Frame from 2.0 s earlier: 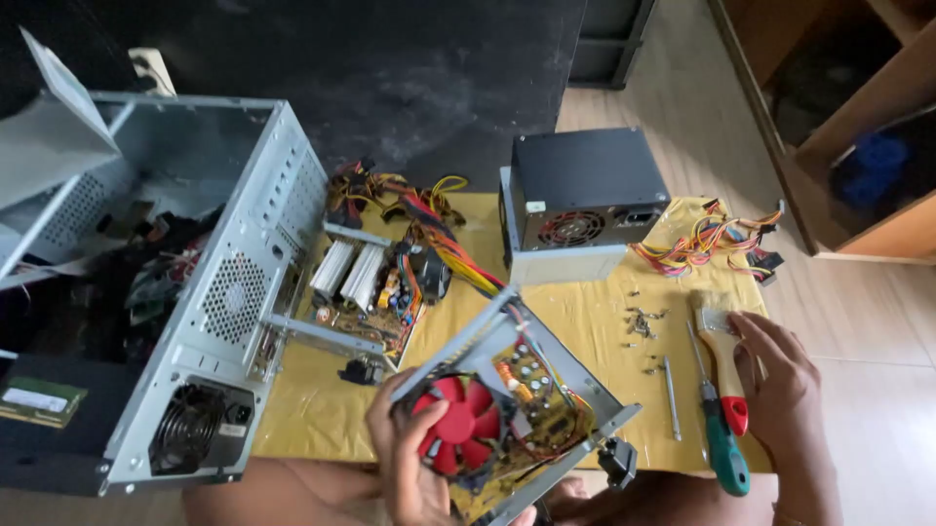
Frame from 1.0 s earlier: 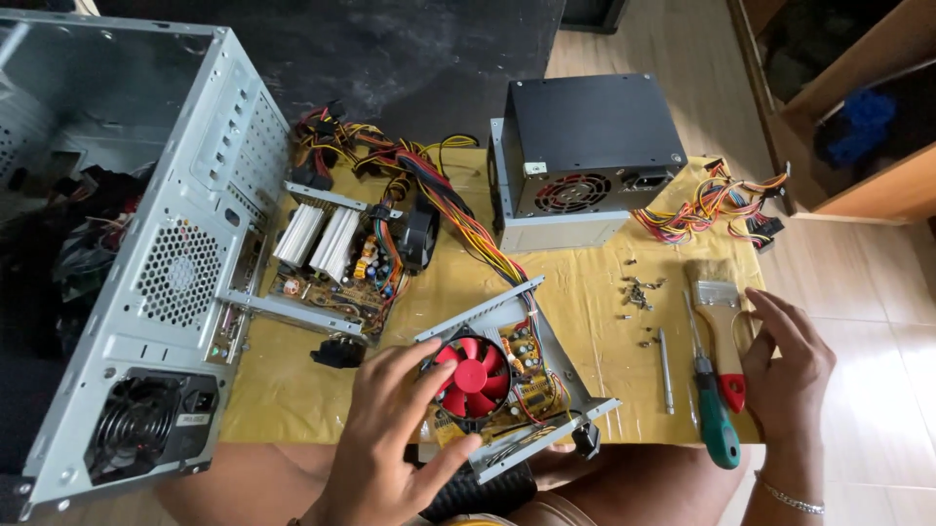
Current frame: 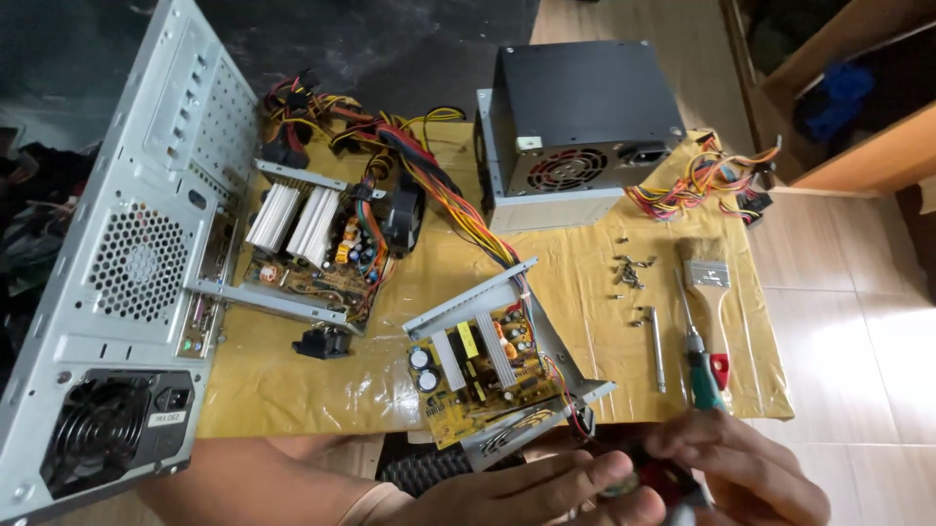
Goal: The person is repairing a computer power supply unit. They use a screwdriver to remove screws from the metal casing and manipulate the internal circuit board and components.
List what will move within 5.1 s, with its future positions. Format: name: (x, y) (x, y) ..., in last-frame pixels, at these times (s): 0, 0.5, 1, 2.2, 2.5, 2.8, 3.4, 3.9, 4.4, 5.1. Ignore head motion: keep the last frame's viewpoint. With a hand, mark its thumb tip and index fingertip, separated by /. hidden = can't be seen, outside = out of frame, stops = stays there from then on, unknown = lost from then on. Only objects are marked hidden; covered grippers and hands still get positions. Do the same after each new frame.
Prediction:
open power supply with yellow circuit board: (494, 368) (493, 357) (493, 356) (504, 352) (501, 348) (502, 342) (495, 340) (500, 334) (496, 346) (494, 344)
red cooling fan with black frame: (658, 485) (578, 475) (561, 463) stops
left hand: outside/(644, 525) (447, 410)/(429, 361) (439, 381)/(422, 349) (450, 379)/(438, 335) (444, 372)/(441, 332) (444, 373)/(439, 323) (447, 362)/(436, 322) (466, 371)/(431, 322) (454, 407)/(427, 325) (438, 379)/(424, 322)
right hand: (692, 503)/(683, 452) (576, 487)/(572, 482) (638, 439)/(621, 423) (570, 327)/(557, 315) (565, 328)/(555, 315) (568, 327)/(558, 314) (561, 341)/(555, 318) (564, 332)/(556, 309) (563, 353)/(552, 316) (559, 360)/(551, 317)

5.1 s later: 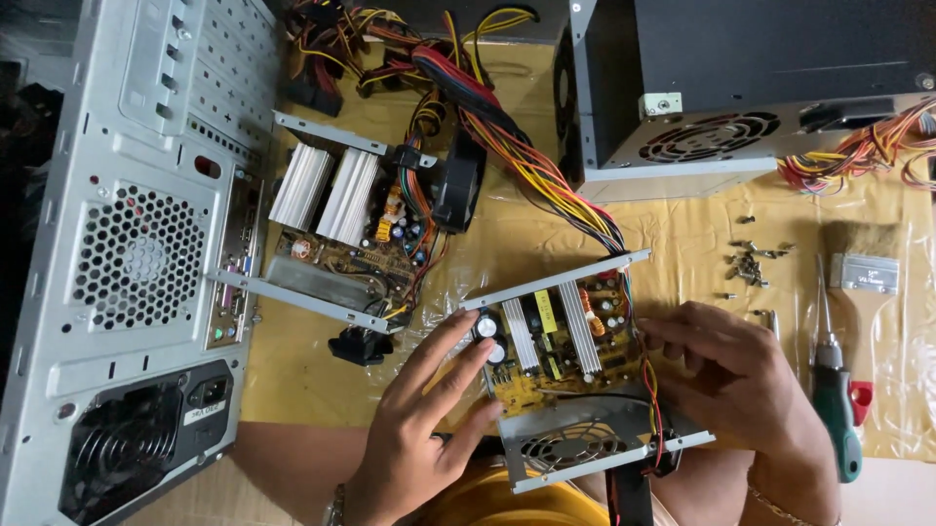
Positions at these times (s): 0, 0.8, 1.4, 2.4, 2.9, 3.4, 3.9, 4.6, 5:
open power supply with yellow circuit board: (570, 365) (570, 367) (573, 355) (579, 349) (570, 346) stops
red cooling fan with black frame: (630, 498) (630, 498) (630, 498) (630, 498) (630, 498) (627, 521) (560, 389) (577, 421) (572, 420)
left hand: (498, 401)/(485, 341) (488, 369)/(480, 337) (493, 361)/(490, 325) (475, 357)/(467, 324) outside outside (530, 465)/(538, 419) (565, 510)/(574, 435) (545, 465)/(561, 437)
right hand: (645, 375)/(642, 324) (653, 377)/(649, 326) (653, 378)/(649, 323) (677, 355)/(666, 330) outside/(655, 524) outside outside (662, 478)/(649, 453) (652, 474)/(648, 461)

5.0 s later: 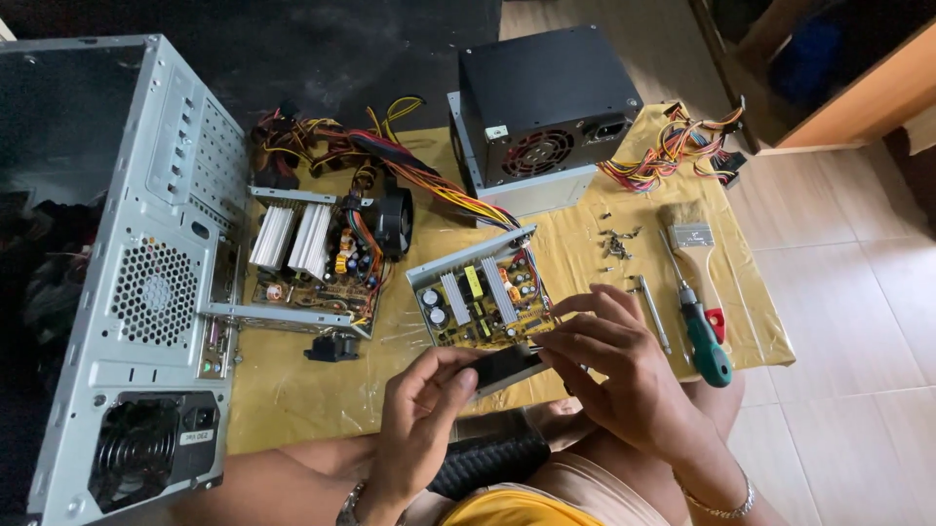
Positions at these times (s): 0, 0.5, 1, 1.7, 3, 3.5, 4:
red cooling fan with black frame: (500, 365) (499, 366) (513, 350) (500, 341) (495, 359) stops
green-handled screwdriver: (705, 345) (705, 345) (705, 345) (705, 345) (556, 483) (540, 463) hidden
thin screwdriver bit: (673, 257) (673, 257) (673, 257) (673, 257) (512, 431) (504, 442) hidden
left hand: (473, 376)/(486, 362) (500, 395)/(506, 347) (507, 375)/(511, 335) (503, 367)/(499, 325) (521, 446)/(530, 459) (473, 452)/(484, 451) unknown
right hand: (542, 354)/(538, 348) (559, 348)/(555, 338) (586, 325)/(578, 316) (618, 332)/(615, 315) (570, 487)/(525, 474) (497, 477)/(482, 470) (553, 465)/(538, 469)

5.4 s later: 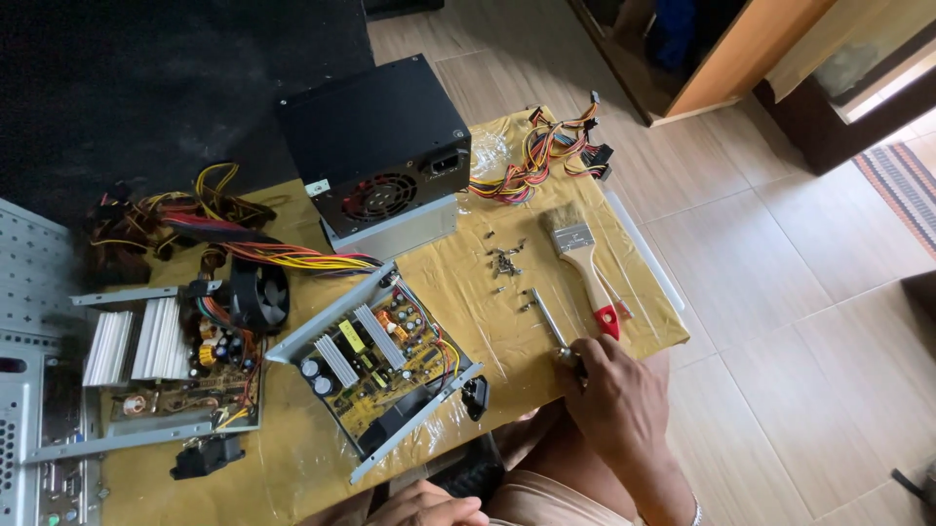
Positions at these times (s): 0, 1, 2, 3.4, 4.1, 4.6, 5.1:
green-handled screwdriver: (576, 370) (600, 390) (622, 415) (555, 466) (596, 419) (587, 344) (584, 365)
thick silver screwdriver bit: (548, 319) (548, 334) (560, 368) (493, 442) (604, 348) (569, 261) (574, 305)
left hand: outside/(476, 491) (568, 354)/(551, 314) (540, 357)/(533, 321) (497, 449)/(490, 432) (503, 394)/(493, 366) (493, 311)/(492, 317) (455, 284)/(467, 308)
right hand: (566, 357)/(576, 354) (580, 378)/(582, 390) (584, 402)/(585, 412) (525, 466)/(517, 424) (583, 415)/(573, 380) (566, 340)/(596, 307) (560, 359)/(594, 341)

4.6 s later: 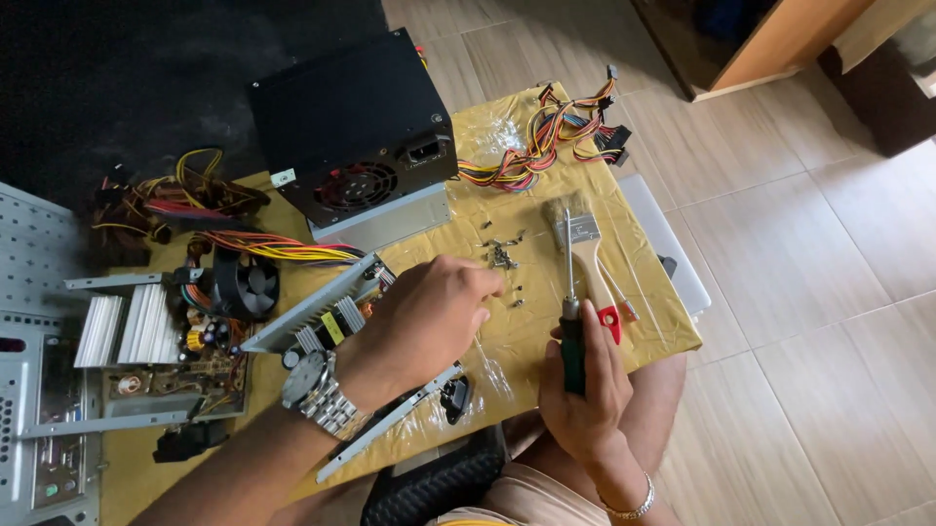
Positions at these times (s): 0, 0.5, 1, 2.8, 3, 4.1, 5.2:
open power supply with yellow circuit board: (348, 351) (348, 351) (348, 351) (348, 351) (348, 351) (344, 378) (343, 392)
green-handled screwdriver: (573, 352) (573, 376) (571, 383) (523, 455) (544, 446) (720, 385) (607, 390)
thick silver screwdriver bit: (569, 256) (575, 301) (563, 314) (374, 455) (387, 452) (563, 369) (471, 404)
small metal screw: hidden hidden hidden (326, 455) (318, 464) (501, 365) (425, 405)
left hand: (478, 310)/(476, 316) (444, 278)/(453, 304) (436, 277)/(453, 301) (311, 467)/(326, 440) (310, 469)/(326, 450) (317, 484)/(320, 462) (334, 411)/(338, 369)
right hand: (558, 343)/(590, 310) (554, 361)/(589, 345) (552, 367)/(585, 355) (510, 466)/(572, 420) (521, 469)/(584, 406) (672, 375)/(756, 390) (576, 400)/(663, 336)

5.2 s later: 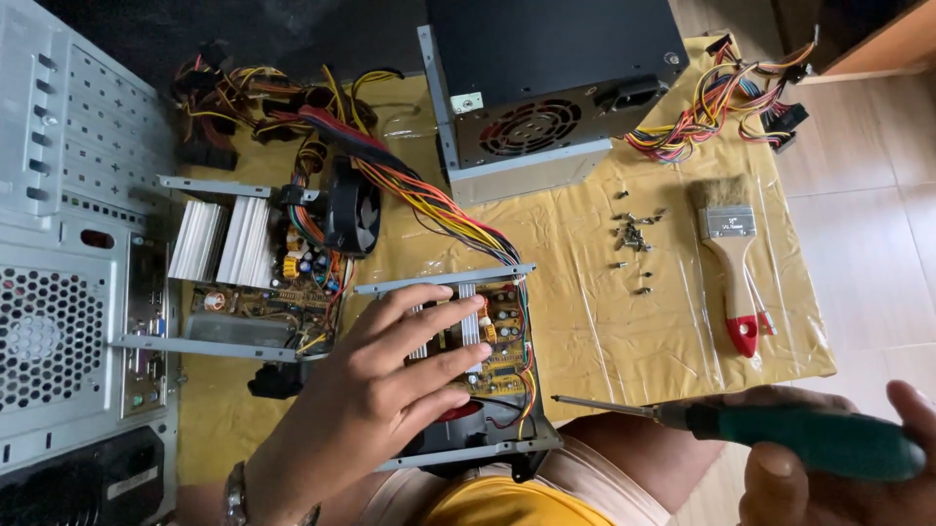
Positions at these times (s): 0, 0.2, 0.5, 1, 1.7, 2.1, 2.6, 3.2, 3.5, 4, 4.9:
green-handled screwdriver: (804, 435) (798, 440) (786, 438) (767, 437) (727, 423) (704, 418) (617, 405) (609, 415) (610, 432) (589, 418) (600, 426)
thick silver screwdriver bit: (607, 406) (607, 403) (601, 401) (599, 397) (579, 384) (579, 381) hidden hidden hidden hidden hidden
small metal screw: (556, 397) (560, 392) (557, 393) (559, 386) (546, 374) hidden hidden hidden hidden hidden hidden
left hand: (470, 391)/(486, 349) (468, 382)/(492, 336) (473, 372)/(485, 344) (476, 369)/(483, 342) (474, 368)/(483, 340) (480, 368)/(488, 337) (483, 374)/(489, 348) stops
right hand: (763, 438)/(899, 392) (750, 433)/(881, 405) (742, 445)/(868, 401) (717, 452)/(837, 407) (676, 431)/(795, 392) (636, 436)/(768, 382) (609, 451)/(635, 362) (558, 448)/(578, 379) (620, 498)/(571, 370) (579, 451)/(575, 363) (588, 461)/(583, 397)

